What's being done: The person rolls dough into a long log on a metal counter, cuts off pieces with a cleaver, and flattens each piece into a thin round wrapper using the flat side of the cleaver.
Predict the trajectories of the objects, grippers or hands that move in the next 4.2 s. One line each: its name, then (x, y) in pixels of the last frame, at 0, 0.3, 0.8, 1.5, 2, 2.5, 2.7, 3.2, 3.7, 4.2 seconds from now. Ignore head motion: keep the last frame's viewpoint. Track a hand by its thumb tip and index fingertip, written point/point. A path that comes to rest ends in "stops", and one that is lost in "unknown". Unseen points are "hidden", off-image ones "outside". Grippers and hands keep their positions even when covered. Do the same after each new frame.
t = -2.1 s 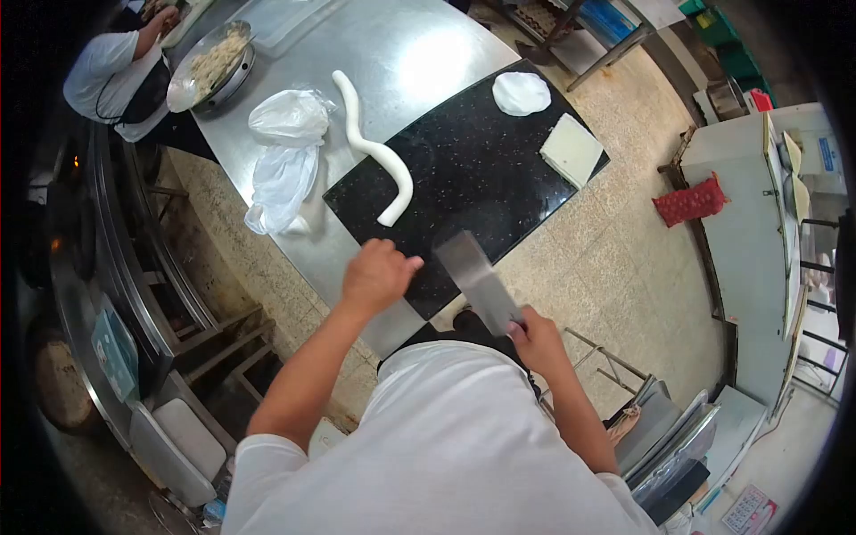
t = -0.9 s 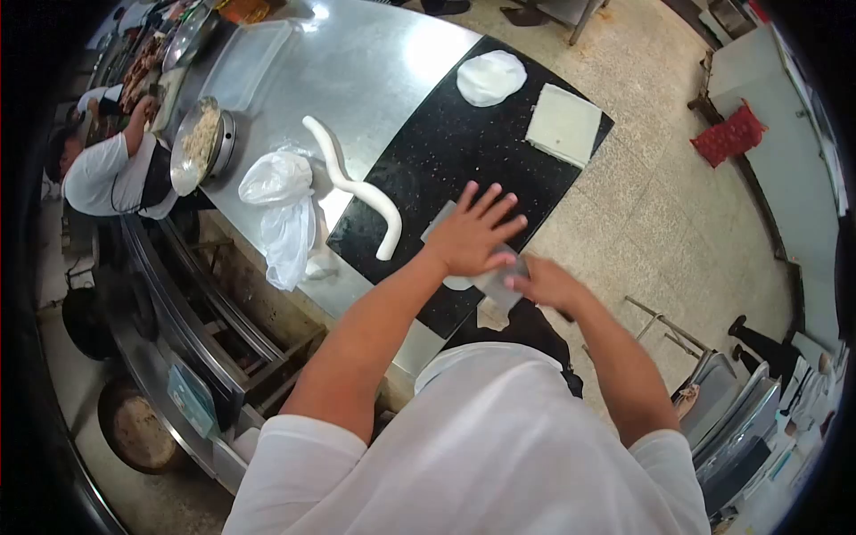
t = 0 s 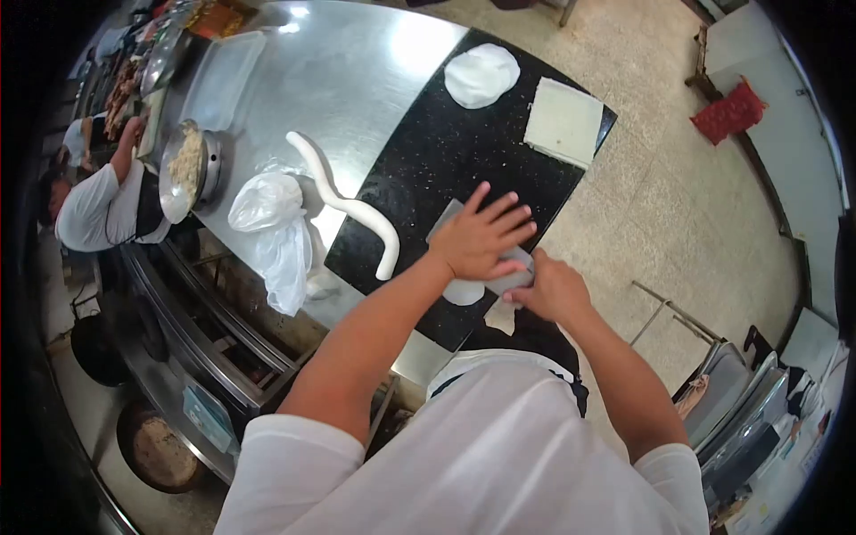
steel cleaver with black handle: (506, 272) (507, 328) (511, 324) (504, 292) (519, 329) (461, 248) (482, 289) (602, 188) (554, 186) (397, 284)
white dough piece / round wrapper: (463, 289) (463, 289) (463, 289) (463, 289) (457, 299) (460, 278) (447, 295) (463, 98) (458, 100) hidden
left hand: (519, 265)/(530, 223) (522, 317)/(538, 278) (525, 308)/(537, 269) (516, 277)/(534, 232) (488, 270)/(474, 262) (466, 279)/(452, 280) (457, 298)/(446, 305) (449, 113)/(431, 108) (396, 267)/(375, 263) (376, 277)/(364, 277)
right hand: (511, 290)/(538, 258) (511, 339)/(532, 305) (515, 339)/(535, 306) (508, 311)/(529, 284) (526, 373)/(548, 356) (504, 282)/(516, 262) (523, 308)/(527, 281) (629, 237)/(633, 221) (563, 228)/(561, 229) (451, 313)/(454, 305)

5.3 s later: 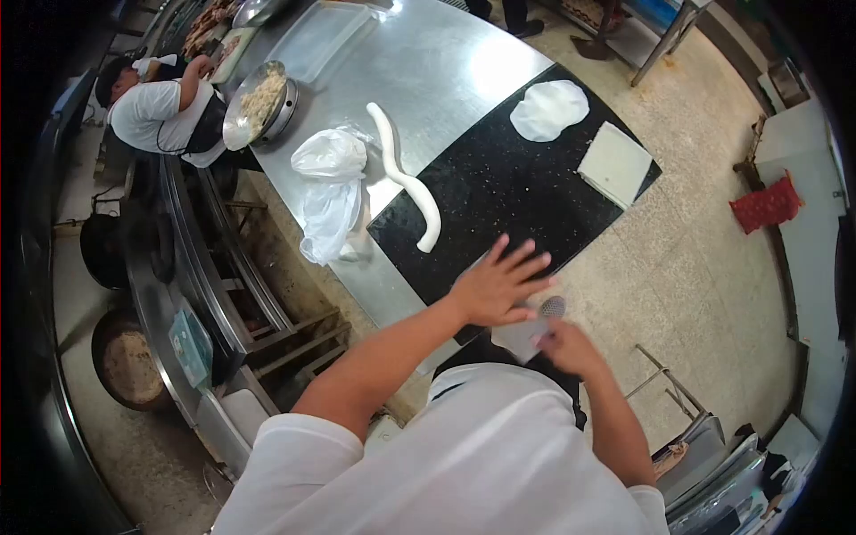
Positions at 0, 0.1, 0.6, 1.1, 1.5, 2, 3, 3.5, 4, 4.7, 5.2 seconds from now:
steel cleaver with black handle: (516, 336) (507, 336) (518, 338) (521, 330) (522, 320) (529, 298) (543, 282) (552, 264) (539, 332) (546, 291) (623, 182)
white dough piece / round wrapper: hidden hidden (495, 278) (495, 278) (495, 278) (495, 278) (495, 278) (495, 278) (488, 277) (522, 211) (536, 128)
left hand: (528, 314)/(548, 274) (524, 311)/(544, 275) (518, 338)/(547, 312) (533, 322)/(559, 293) (532, 305)/(558, 277) (544, 283)/(567, 251) (563, 265)/(581, 227) (570, 247)/(589, 205) (498, 262)/(493, 247) (509, 188)/(512, 170) (459, 211)/(439, 185)
right hand: (535, 331)/(545, 327) (520, 327)/(530, 322) (511, 354)/(544, 316) (517, 346)/(545, 322) (521, 340)/(549, 316) (529, 323)/(559, 300) (543, 302)/(568, 282) (552, 283)/(581, 262) (551, 374)/(569, 370) (587, 320)/(591, 303) (622, 216)/(617, 220)

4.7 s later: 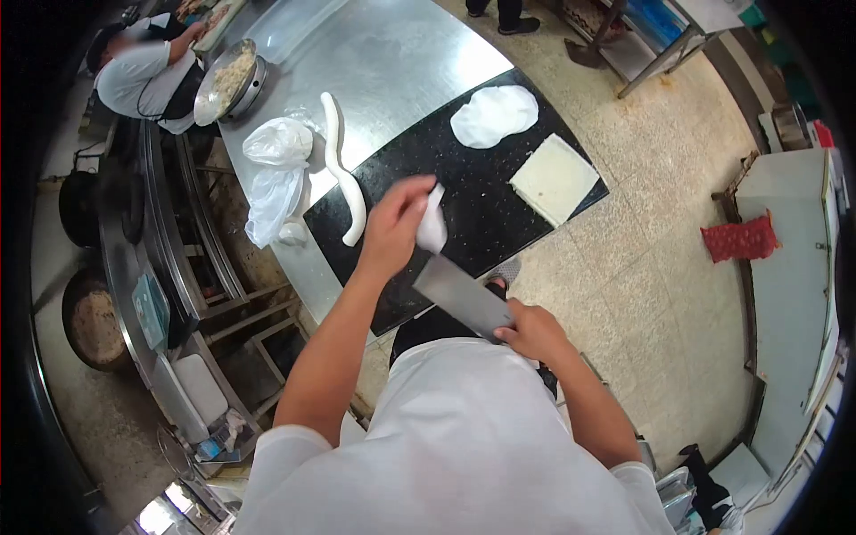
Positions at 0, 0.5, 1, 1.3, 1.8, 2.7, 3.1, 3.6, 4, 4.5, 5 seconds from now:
steel cleaver with black handle: (463, 297) (558, 199) (371, 251) (346, 256) (523, 318) (447, 290) (444, 292) (452, 295) (439, 336) (445, 336) (431, 321)
white dough piece / round wrapper: (432, 221) (470, 135) hidden hidden hidden hidden hidden hidden hidden hidden hidden
white dough piece / round wrapper: hidden hidden hidden (307, 253) (339, 261) (404, 277) stops
left hand: (421, 196)/(428, 178) (382, 211)/(363, 184) (342, 240)/(333, 230) (330, 246)/(326, 242) (435, 301)/(445, 269) (468, 271)/(490, 234) (452, 289)/(483, 262) (467, 290)/(494, 262) (459, 329)/(483, 302) (465, 317)/(487, 288) (444, 309)/(470, 277)
right hand: (499, 331)/(508, 315) (549, 234)/(545, 236) (398, 301)/(404, 298) (379, 302)/(382, 297) (525, 359)/(526, 356) (461, 290)/(480, 291) (443, 308)/(480, 288) (449, 315)/(485, 301) (436, 351)/(472, 329) (441, 348)/(470, 331) (435, 338)/(461, 319)

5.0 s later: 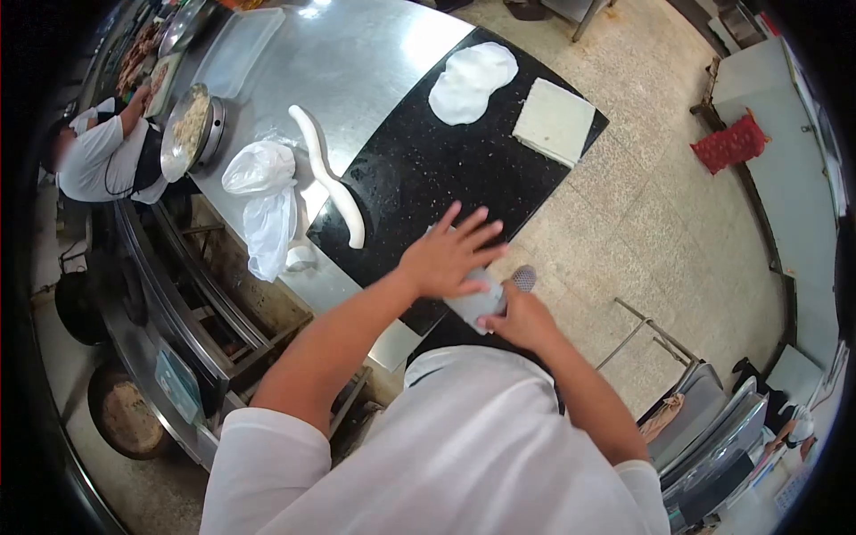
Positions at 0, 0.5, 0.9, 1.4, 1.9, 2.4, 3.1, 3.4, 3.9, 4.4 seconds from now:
steel cleaver with black handle: (473, 302) (497, 236) (511, 287) (474, 280) (580, 151) (452, 216) (490, 286) (609, 198) (459, 318) (466, 318)
white dough piece / round wrapper: (435, 260) (435, 260) (434, 261) (445, 261) (452, 106) hidden hidden hidden hidden hidden
left hand: (484, 285)/(501, 243) (503, 197)/(489, 156) (449, 245)/(441, 228) (436, 244)/(436, 225) (419, 168)/(401, 141) (356, 238)/(340, 235) (421, 290)/(414, 279) (487, 265)/(493, 225) (476, 293)/(492, 254) (480, 312)/(506, 277)
right hand: (482, 319)/(502, 292) (497, 285)/(527, 266) (518, 334)/(538, 324) (500, 299)/(504, 271) (593, 192)/(588, 196) (483, 260)/(488, 264) (515, 336)/(524, 328) (594, 231)/(586, 226) (474, 320)/(483, 313) (476, 330)/(492, 302)

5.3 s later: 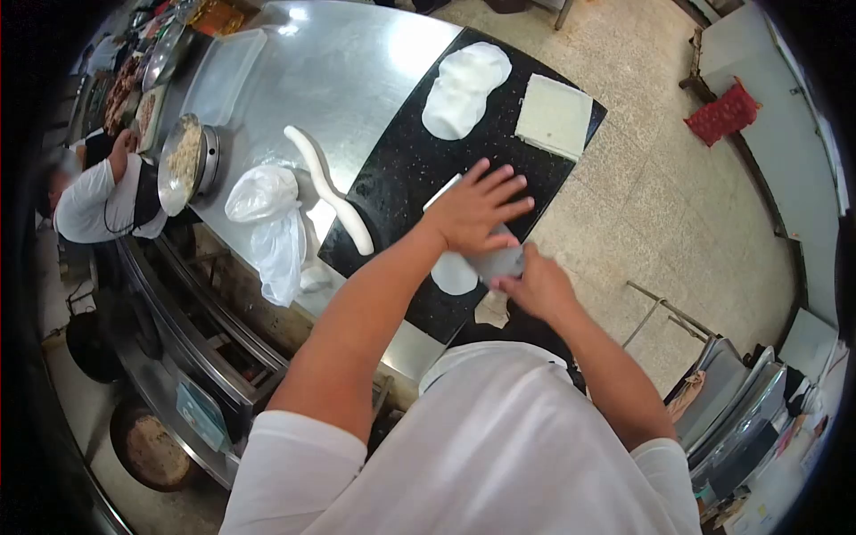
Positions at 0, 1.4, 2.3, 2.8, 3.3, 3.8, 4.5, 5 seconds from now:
steel cleaver with black handle: (494, 258) (513, 267) (461, 232) (541, 238) (557, 142) (349, 274) (567, 279) (522, 203)
white dough piece / round wrapper: (453, 273) (453, 273) (451, 264) (453, 126) (446, 122) hidden hidden hidden
left hand: (513, 246)/(527, 205) (528, 257)/(542, 213) (459, 260)/(454, 245) (421, 121)/(413, 109) (370, 245)/(343, 246) (347, 257)/(336, 256) (485, 278)/(482, 243) (506, 247)/(502, 203)
right hand: (503, 288)/(526, 261) (518, 287)/(540, 258) (490, 276)/(506, 256) (585, 266)/(593, 251) (560, 175)/(560, 180) (400, 297)/(404, 288) (594, 323)/(596, 318) (544, 234)/(547, 244)

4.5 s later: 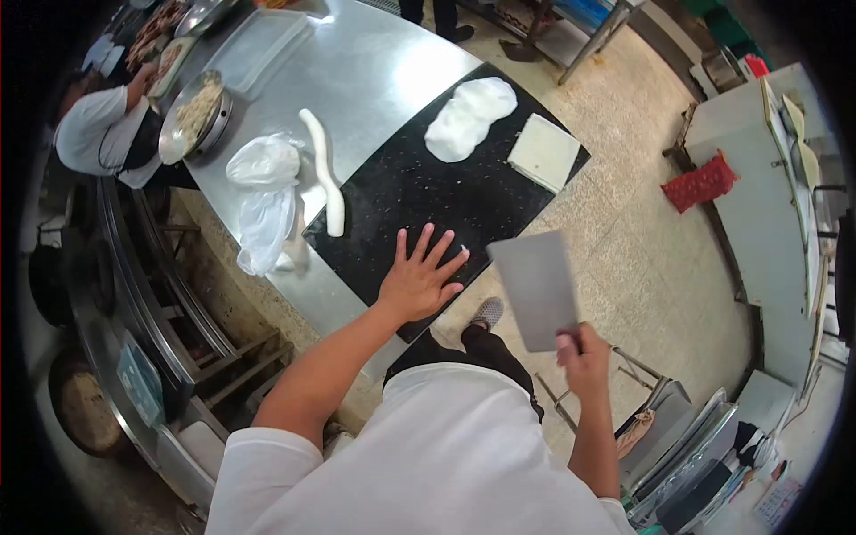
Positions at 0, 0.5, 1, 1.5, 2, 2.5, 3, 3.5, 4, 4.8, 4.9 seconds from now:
steel cleaver with black handle: (536, 292) (503, 222) (465, 276) (466, 266) (470, 256) (484, 261) (494, 269) (478, 264) (500, 281) (495, 244) (441, 248)
left hand: (459, 283)/(461, 251) (484, 256)/(486, 217) (487, 248)/(501, 212) (481, 254)/(507, 227) (489, 244)/(504, 211) (502, 243)/(515, 210) (512, 255)/(526, 222) (493, 251)/(516, 217) (521, 271)/(543, 239) (441, 247)/(435, 237) (436, 258)/(432, 245)
right hand: (557, 333)/(559, 331) (519, 252)/(519, 263) (476, 276)/(489, 276) (466, 288)/(497, 269) (473, 281)/(504, 260) (487, 283)/(515, 260) (498, 285)/(524, 264) (480, 275)/(499, 263) (502, 296)/(527, 279) (504, 287)/(521, 277) (469, 296)/(482, 280)

